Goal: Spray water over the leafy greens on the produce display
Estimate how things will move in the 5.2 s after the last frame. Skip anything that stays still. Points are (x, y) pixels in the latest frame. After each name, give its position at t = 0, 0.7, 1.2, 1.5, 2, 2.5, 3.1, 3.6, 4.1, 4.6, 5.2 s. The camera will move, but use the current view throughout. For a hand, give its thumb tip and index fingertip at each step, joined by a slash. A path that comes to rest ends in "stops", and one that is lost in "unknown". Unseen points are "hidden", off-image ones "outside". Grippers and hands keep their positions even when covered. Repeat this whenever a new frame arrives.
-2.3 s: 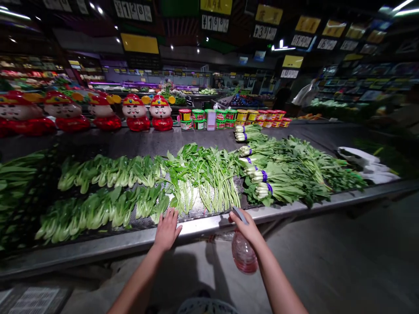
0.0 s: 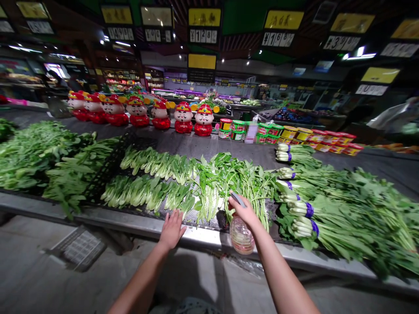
clear pink spray bottle: (241, 231) (243, 247) (239, 253) (228, 238) (222, 220) (213, 216) (205, 227) (203, 244) (198, 228) (192, 214) (184, 208)
left hand: (185, 226)/(183, 213) (182, 227)/(180, 213) (181, 227)/(179, 213) (176, 226)/(174, 212) (164, 220)/(162, 208) (159, 219)/(159, 207) (156, 221)/(156, 208) (156, 221)/(157, 209) (157, 221)/(157, 209) (154, 216)/(156, 207) (143, 213)/(143, 206)
right hand: (230, 197)/(228, 202) (227, 211)/(225, 212) (223, 216)/(220, 217) (218, 204)/(216, 208) (215, 190)/(215, 192) (203, 188)/(204, 190) (197, 196)/(197, 197) (191, 212)/(192, 210) (189, 199)/(190, 198) (185, 186)/(185, 190) (178, 180)/(179, 187)

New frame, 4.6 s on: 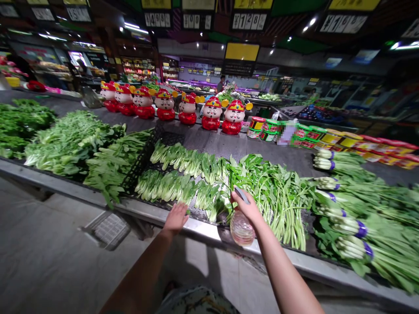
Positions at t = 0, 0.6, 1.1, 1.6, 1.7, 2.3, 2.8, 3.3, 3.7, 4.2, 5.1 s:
clear pink spray bottle: (242, 223) (233, 215) (220, 208) (207, 206) (205, 207) (188, 200) (178, 197) (169, 199) (169, 217) (163, 225) (183, 239)
left hand: (188, 215)/(188, 205) (177, 210)/(175, 202) (175, 210)/(174, 202) (163, 209)/(162, 200) (162, 209)/(161, 200) (154, 206)/(154, 197) (153, 207)/(154, 198) (142, 208)/(143, 196) (143, 208)/(142, 196) (142, 209)/(141, 197) (153, 207)/(151, 195)
right hand: (232, 192)/(229, 195) (224, 184)/(224, 192) (211, 179)/(212, 187) (199, 179)/(199, 183) (197, 179)/(198, 185) (181, 172)/(183, 178) (172, 171)/(175, 172) (164, 172)/(167, 177) (163, 189)/(166, 194) (155, 196)/(157, 203) (174, 207)/(177, 212)

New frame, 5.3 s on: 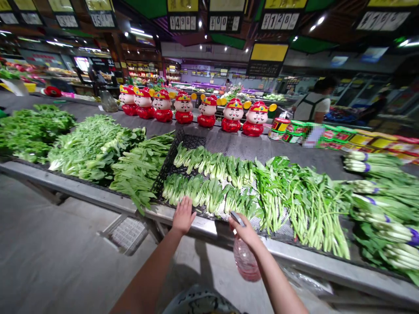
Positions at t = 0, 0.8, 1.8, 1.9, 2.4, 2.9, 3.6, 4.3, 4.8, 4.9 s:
clear pink spray bottle: (245, 255) (280, 253) (320, 247) (320, 246) (328, 233) (337, 250) (333, 281) (310, 274) (352, 290) (360, 296)
left hand: (195, 212)/(192, 199) (222, 215)/(220, 201) (240, 221)/(237, 208) (241, 222)/(239, 209) (240, 224)/(238, 212) (242, 224)/(239, 212) (241, 227)/(237, 213) (235, 229)/(229, 215) (250, 232)/(242, 217) (255, 233)/(247, 218)
right hand: (229, 217)/(228, 220) (269, 212)/(264, 211) (305, 207)/(300, 211) (304, 207)/(301, 213) (321, 199)/(313, 202) (328, 211)/(318, 208) (311, 232)/(303, 234) (284, 230)/(277, 233) (317, 243)/(305, 241) (320, 246)/(311, 247)

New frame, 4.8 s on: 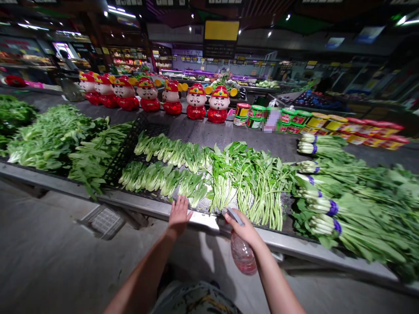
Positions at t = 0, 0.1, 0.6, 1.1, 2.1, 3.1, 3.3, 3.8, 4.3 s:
clear pink spray bottle: (242, 249) (249, 254) (272, 258) (276, 243) (272, 224) (289, 236) (287, 232) (295, 238) (322, 240)
left hand: (191, 211)/(188, 198) (196, 211)/(192, 199) (210, 216)/(206, 202) (218, 216)/(216, 202) (217, 217)/(216, 203) (224, 216)/(224, 204) (224, 216)/(224, 204) (225, 216)/(224, 205) (237, 219)/(234, 206)
right hand: (226, 215)/(223, 214) (230, 217)/(229, 219) (255, 218)/(251, 219) (266, 207)/(261, 209) (268, 191)/(263, 195) (285, 201)/(281, 206) (285, 198)/(281, 198) (294, 202)/(288, 200) (314, 202)/(305, 202)

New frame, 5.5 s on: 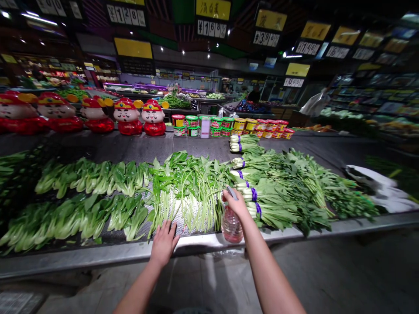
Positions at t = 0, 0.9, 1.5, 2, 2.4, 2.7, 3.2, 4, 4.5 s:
clear pink spray bottle: (231, 222) (241, 229) (243, 255) (245, 266) (245, 276) (247, 283) (240, 276) (221, 276) (220, 281)
right hand: (224, 190)/(224, 196) (235, 197)/(232, 200) (234, 217)/(231, 217) (234, 226)/(232, 230) (233, 231)/(232, 238) (233, 234)/(233, 244) (229, 232)/(229, 242) (207, 233)/(207, 242) (203, 236)/(204, 242)

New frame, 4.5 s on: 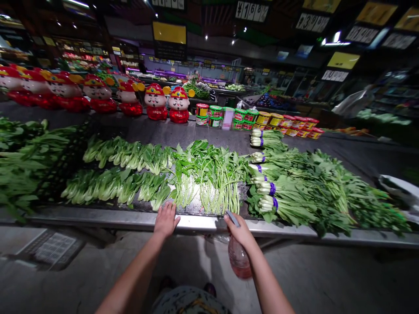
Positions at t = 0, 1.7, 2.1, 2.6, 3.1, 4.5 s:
clear pink spray bottle: (239, 253) (229, 208) (227, 210) (225, 219) (226, 226) (218, 243)
right hand: (225, 215)/(224, 221) (222, 178)/(220, 182) (219, 181)/(217, 182) (215, 188)/(213, 189) (218, 194)/(216, 196) (203, 212)/(201, 214)

